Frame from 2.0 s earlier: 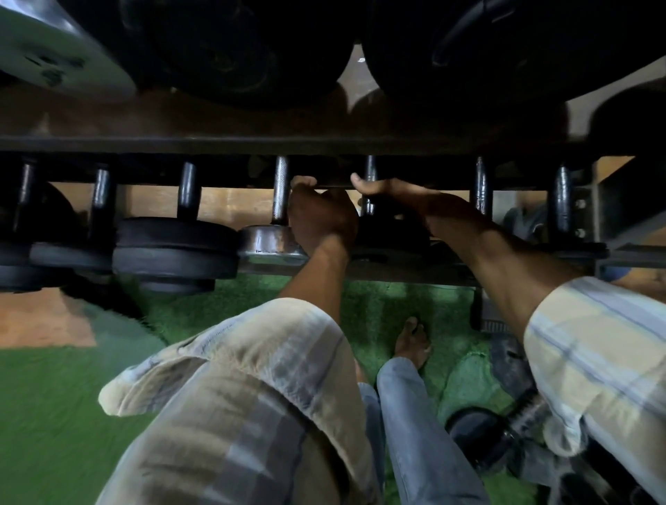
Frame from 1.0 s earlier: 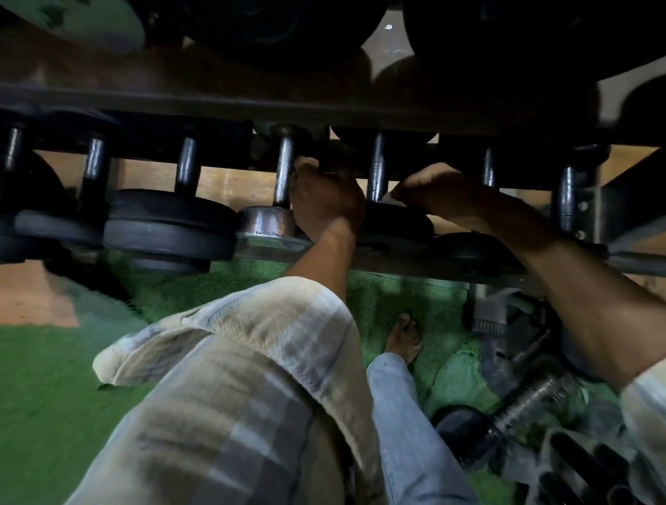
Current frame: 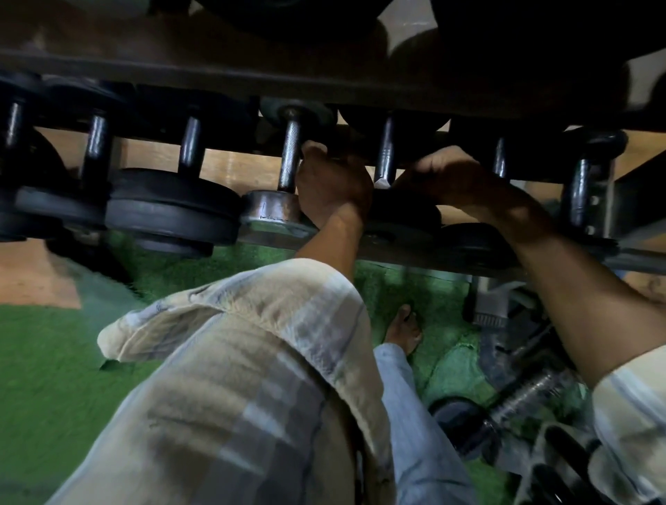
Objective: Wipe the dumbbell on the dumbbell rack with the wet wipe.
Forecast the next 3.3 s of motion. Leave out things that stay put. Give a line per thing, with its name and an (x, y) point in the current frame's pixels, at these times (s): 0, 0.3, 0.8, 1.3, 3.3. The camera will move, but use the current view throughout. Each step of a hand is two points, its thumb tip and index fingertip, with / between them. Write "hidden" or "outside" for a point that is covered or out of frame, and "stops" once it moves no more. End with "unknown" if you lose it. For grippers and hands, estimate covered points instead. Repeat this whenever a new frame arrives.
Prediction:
white wet wipe: (383, 184) (381, 155) (401, 112) (387, 177) (374, 124)
right hand: (395, 190)/(396, 187) (381, 162)/(395, 160) (401, 119)/(410, 122) (396, 188)/(395, 186) (376, 105)/(410, 112)

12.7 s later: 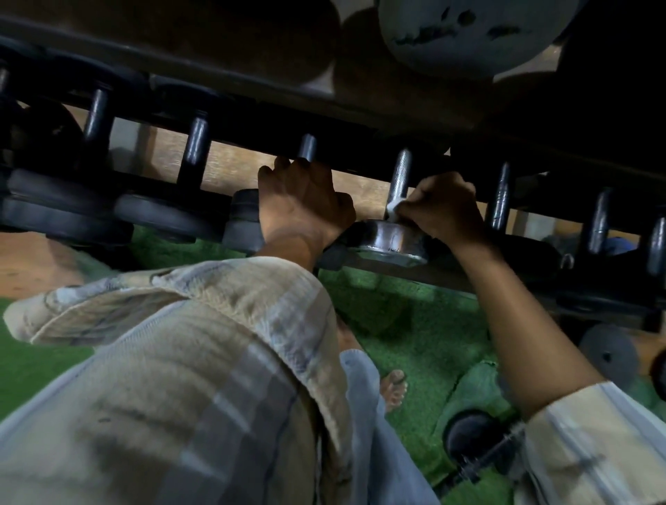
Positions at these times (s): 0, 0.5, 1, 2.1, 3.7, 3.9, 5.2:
white wet wipe: (394, 208) (407, 150) (394, 158) (409, 152) hidden (389, 183) (280, 178)
right hand: (397, 205)/(411, 213) (407, 147)/(410, 156) (420, 159)/(395, 160) (413, 140)/(416, 161) (396, 208)/(403, 210) (392, 192)/(401, 184) (322, 197)/(286, 193)

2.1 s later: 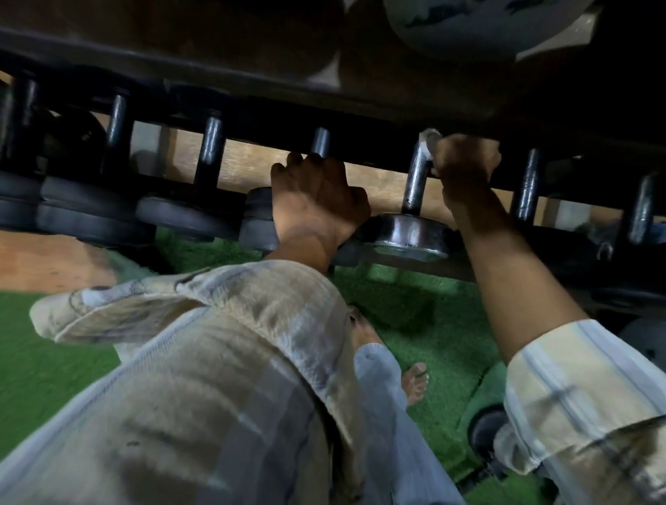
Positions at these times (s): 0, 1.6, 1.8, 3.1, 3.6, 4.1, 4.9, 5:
white wet wipe: (428, 141) hidden (406, 175) (293, 174) (328, 185) (338, 177) (318, 177) (315, 177)
right hand: (432, 127)/(435, 149) (414, 200)/(422, 202) (410, 184)/(419, 175) (336, 191)/(299, 189) (343, 183)/(338, 159) (343, 182)/(337, 172) (281, 155)/(289, 174) (296, 167)/(298, 182)

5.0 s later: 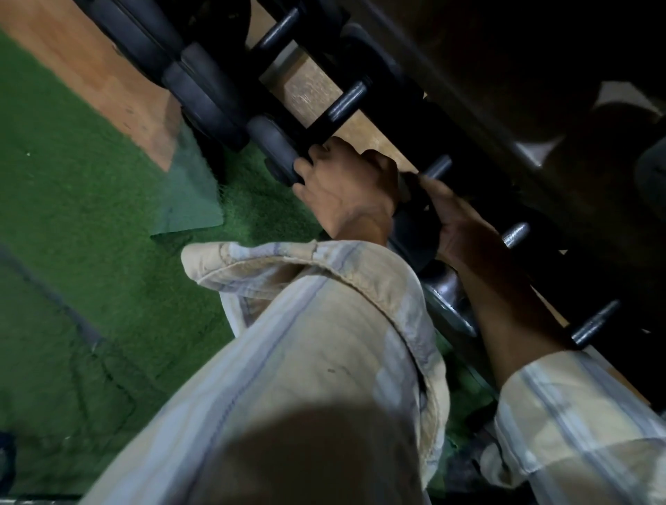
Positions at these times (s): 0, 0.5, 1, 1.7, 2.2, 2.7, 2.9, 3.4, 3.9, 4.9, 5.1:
white wet wipe: (414, 196) (403, 189) (409, 184) (416, 177) (439, 168) (416, 168) (419, 173) (426, 184) (430, 200) (436, 196) (428, 185)
right hand: (404, 177)/(395, 188) (408, 192)/(432, 179) (414, 200)/(395, 191) (440, 202)/(428, 178) (458, 200)/(453, 156) (427, 188)/(428, 186) (413, 206)/(401, 209) (424, 185)/(437, 194) (420, 214)/(414, 208) (440, 189)/(423, 195) (419, 192)/(419, 224)

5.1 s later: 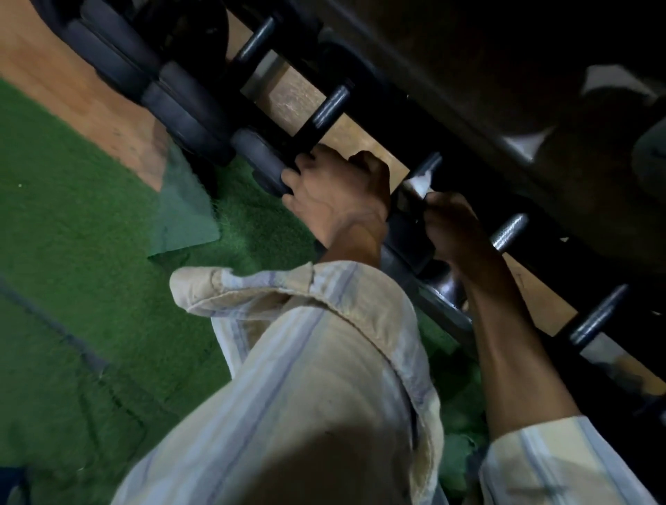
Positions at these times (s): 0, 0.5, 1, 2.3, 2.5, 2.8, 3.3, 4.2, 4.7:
white wet wipe: (419, 184) (417, 159) (370, 141) (310, 101) (321, 81) (336, 88) (307, 84) hidden hidden
left hand: (355, 156)/(332, 165) (353, 154)/(332, 166) (331, 146)/(321, 158) (235, 107)/(219, 116) (237, 108)/(219, 114) (237, 107)/(221, 115) stops
right hand: (411, 192)/(413, 224) (406, 160)/(419, 175) (371, 143)/(368, 139) (332, 162)/(304, 114) (347, 140)/(327, 77) (322, 143)/(344, 85) (332, 113)/(334, 97) (308, 161)/(288, 148) (310, 156)/(303, 149)

